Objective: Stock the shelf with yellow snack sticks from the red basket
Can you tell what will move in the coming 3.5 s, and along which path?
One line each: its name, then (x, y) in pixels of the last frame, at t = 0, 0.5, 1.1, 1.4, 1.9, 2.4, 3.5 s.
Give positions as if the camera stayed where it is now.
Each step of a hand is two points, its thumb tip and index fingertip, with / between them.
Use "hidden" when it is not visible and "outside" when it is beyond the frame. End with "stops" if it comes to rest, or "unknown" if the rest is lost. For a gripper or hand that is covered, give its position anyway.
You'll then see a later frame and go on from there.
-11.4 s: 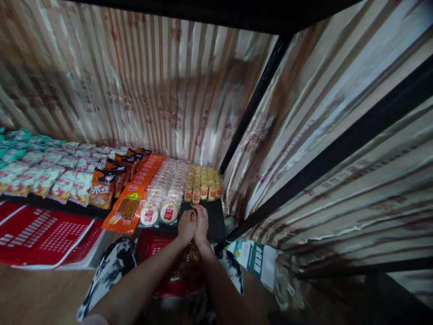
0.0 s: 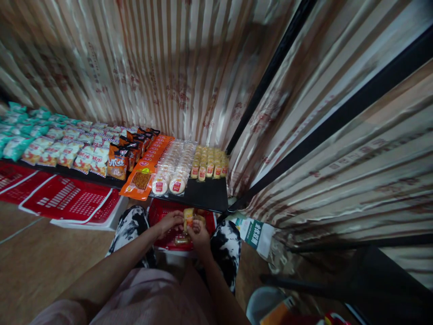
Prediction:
yellow wrapped snack stick: (189, 218) (196, 208) (204, 195) (208, 192) (212, 188) (213, 180) (211, 171)
left hand: (186, 221)/(185, 219) (193, 210)/(193, 208) (200, 203)/(203, 194) (204, 199)/(207, 190) (207, 195)/(210, 186) (211, 189)/(212, 181) (209, 186)/(213, 179)
right hand: (188, 226)/(191, 222) (196, 215)/(197, 209) (206, 202)/(206, 197) (209, 197)/(210, 193) (209, 194)/(214, 187) (212, 188)/(218, 179) (211, 186)/(213, 175)

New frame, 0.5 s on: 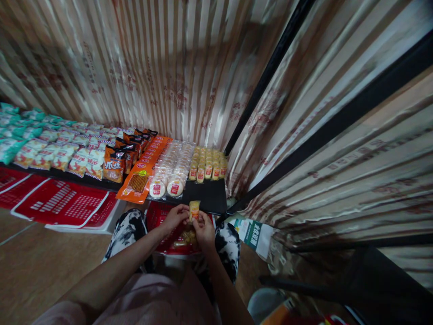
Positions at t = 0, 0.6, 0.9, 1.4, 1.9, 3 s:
yellow wrapped snack stick: (194, 211) (203, 197) (207, 194) (210, 190) (212, 182) (209, 173)
left hand: (191, 213)/(191, 211) (198, 206)/(201, 197) (203, 201)/(206, 192) (206, 197)/(208, 188) (209, 191)/(210, 183) (208, 188)/(211, 181)
right hand: (194, 218)/(196, 212) (204, 205)/(205, 200) (207, 200)/(209, 195) (208, 196)/(212, 189) (210, 190)/(216, 181) (210, 188)/(211, 177)

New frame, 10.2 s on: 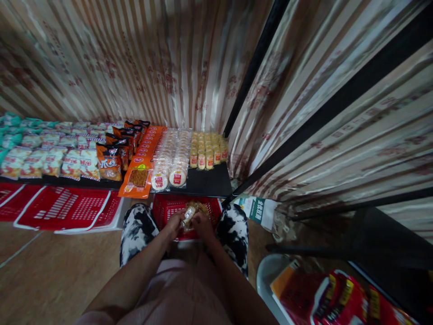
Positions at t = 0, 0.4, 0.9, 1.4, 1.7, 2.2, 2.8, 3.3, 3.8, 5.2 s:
left hand: (186, 220)/(189, 209) (185, 222)/(190, 210) (183, 221)/(190, 211) (184, 220)/(191, 210) (182, 219)/(189, 209) (190, 222)/(192, 212) (194, 222)/(193, 212) (190, 219)/(192, 213) (187, 215)/(194, 217) (191, 213)/(191, 217)
right hand: (194, 220)/(193, 221) (198, 218)/(197, 214) (198, 220)/(195, 207) (198, 220)/(194, 207) (198, 219)/(195, 207) (198, 219)/(197, 209) (198, 214)/(198, 207) (198, 211)/(198, 207) (198, 210)/(197, 208) (200, 217)/(197, 214)

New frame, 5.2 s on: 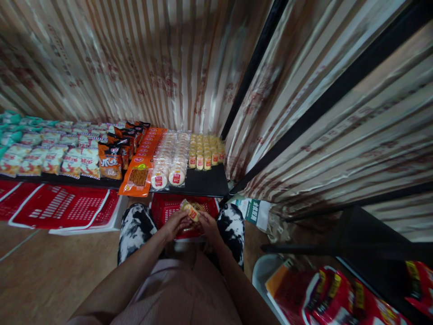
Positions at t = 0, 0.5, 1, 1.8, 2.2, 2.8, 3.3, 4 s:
yellow wrapped snack stick: (190, 211) (193, 209) (198, 205) (209, 190) (215, 180) (219, 173) (220, 168) (218, 162)
left hand: (189, 211)/(190, 214) (195, 212)/(194, 211) (200, 208)/(199, 208) (208, 192)/(206, 195) (212, 185)/(212, 181) (216, 180)/(217, 174) (218, 175)/(217, 171) (217, 170)/(215, 167)
right hand: (198, 214)/(195, 213) (199, 217)/(196, 213) (203, 214)/(201, 207) (208, 198)/(211, 191) (215, 189)/(217, 181) (218, 180)/(220, 174) (219, 173)/(221, 169) (218, 169)/(222, 162)

